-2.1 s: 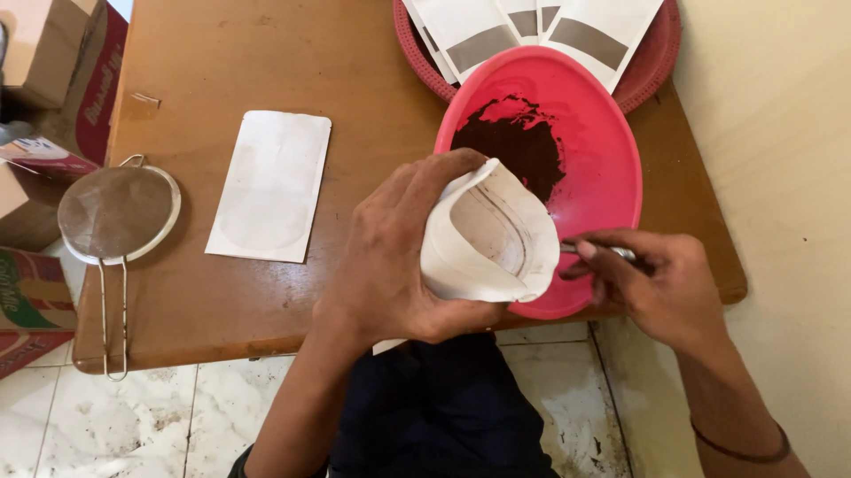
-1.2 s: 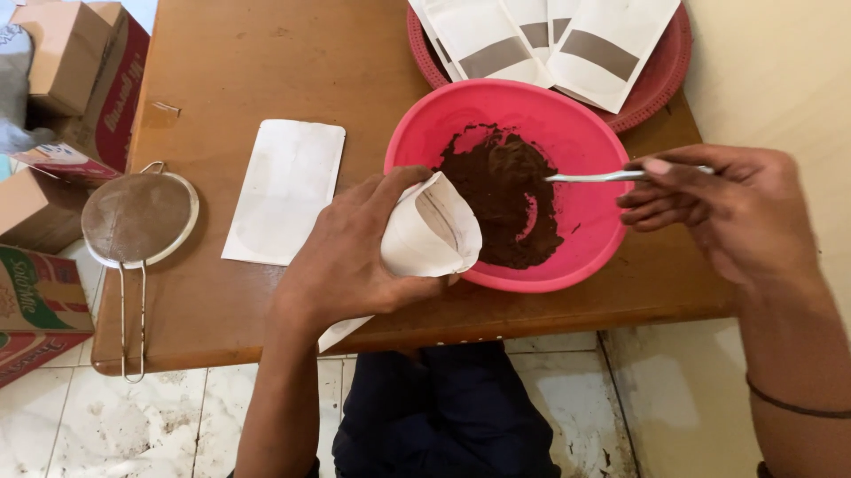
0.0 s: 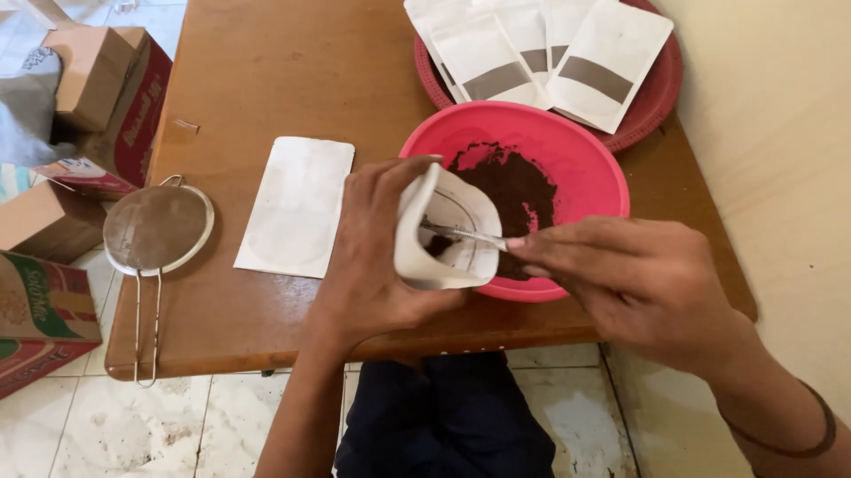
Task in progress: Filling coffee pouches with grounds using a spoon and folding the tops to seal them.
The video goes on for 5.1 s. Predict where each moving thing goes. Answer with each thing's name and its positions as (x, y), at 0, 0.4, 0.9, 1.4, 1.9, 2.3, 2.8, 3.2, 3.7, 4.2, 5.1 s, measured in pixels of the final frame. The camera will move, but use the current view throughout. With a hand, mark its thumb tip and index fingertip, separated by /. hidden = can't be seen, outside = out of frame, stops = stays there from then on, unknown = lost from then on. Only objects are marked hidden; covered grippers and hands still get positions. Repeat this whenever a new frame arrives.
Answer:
white paper pouch with window: (441, 236) (423, 243) (415, 238) (440, 290) (457, 289) (495, 272) (473, 252) (404, 246) (429, 231) (441, 236) (434, 258)
metal spoon: (479, 238) (499, 236) (531, 169) (529, 255) (579, 240) (578, 265) (542, 230) (530, 209) (587, 186) (514, 219) (549, 204)
pink plastic bowl of coffee grounds: (515, 199) (515, 199) (515, 199) (521, 202) (531, 200) (543, 193) (539, 189) (519, 202) stops
left hand: (468, 282)/(435, 164) (456, 288)/(421, 175) (447, 275)/(436, 182) (458, 325)/(453, 230) (477, 320)/(469, 227) (521, 322)/(510, 204) (483, 298)/(487, 186) (432, 289)/(424, 189) (454, 271)/(434, 174) (473, 276)/(445, 169) (455, 296)/(441, 198)
right hand: (541, 265)/(520, 252) (570, 278)/(567, 253) (546, 184)/(545, 172) (605, 286)/(567, 270) (636, 272)/(615, 248) (624, 286)/(612, 264) (564, 228)/(550, 219) (579, 203)/(569, 197) (658, 178)/(644, 165) (575, 231)/(563, 204) (600, 222)/(581, 213)

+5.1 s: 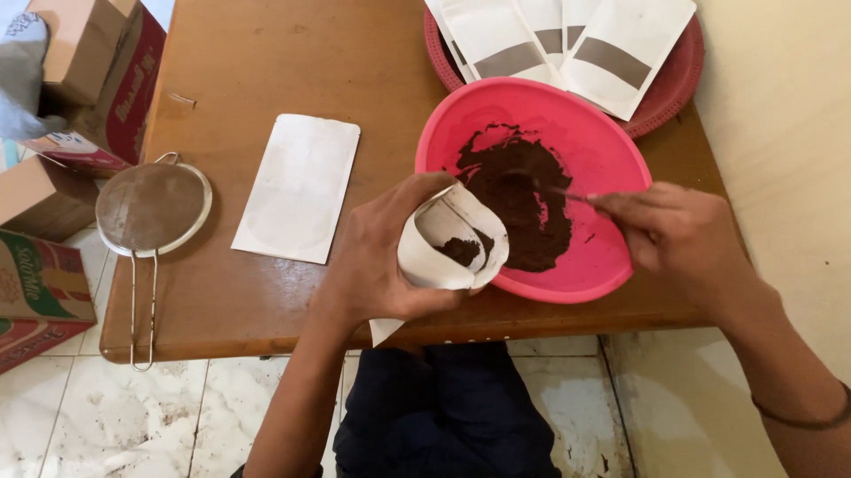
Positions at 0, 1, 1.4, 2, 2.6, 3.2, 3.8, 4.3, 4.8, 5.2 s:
white paper pouch with window: (444, 247) (445, 242) (445, 244) (441, 231) (449, 224) (346, 222) (278, 289) (217, 296) (321, 270) (406, 266)
metal spoon: (561, 193) (566, 201) (665, 180) (553, 254) (486, 308) (607, 253) (639, 238) (676, 267) stops
pink plastic bowl of coffee grounds: (535, 190) (535, 190) (535, 190) (535, 190) (579, 216) (616, 208) (642, 202) (669, 225) stops
left hand: (465, 288)/(453, 184) (478, 281)/(462, 182) (481, 280)/(464, 181) (488, 265)/(468, 170) (497, 260)/(479, 167) (391, 262)/(346, 146) (327, 336)/(270, 211) (294, 343)/(164, 210) (344, 328)/(373, 205) (402, 287)/(409, 194)
right hand: (613, 213)/(594, 203) (578, 200)/(563, 188) (676, 172)/(662, 160) (573, 243)/(556, 212) (625, 241)/(596, 213) unknown

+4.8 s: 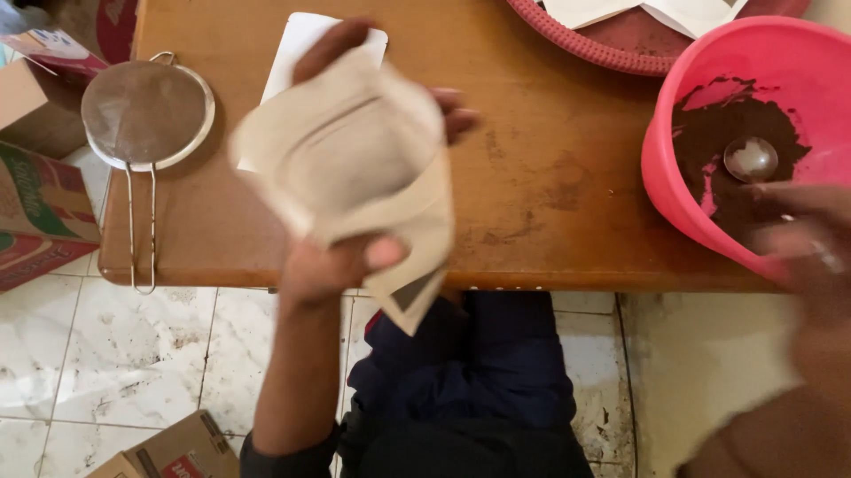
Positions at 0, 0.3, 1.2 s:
white paper pouch with window: (362, 179) (444, 196) (493, 128)
left hand: (391, 250)/(427, 104) (441, 219)/(457, 107) (488, 221)/(473, 216)

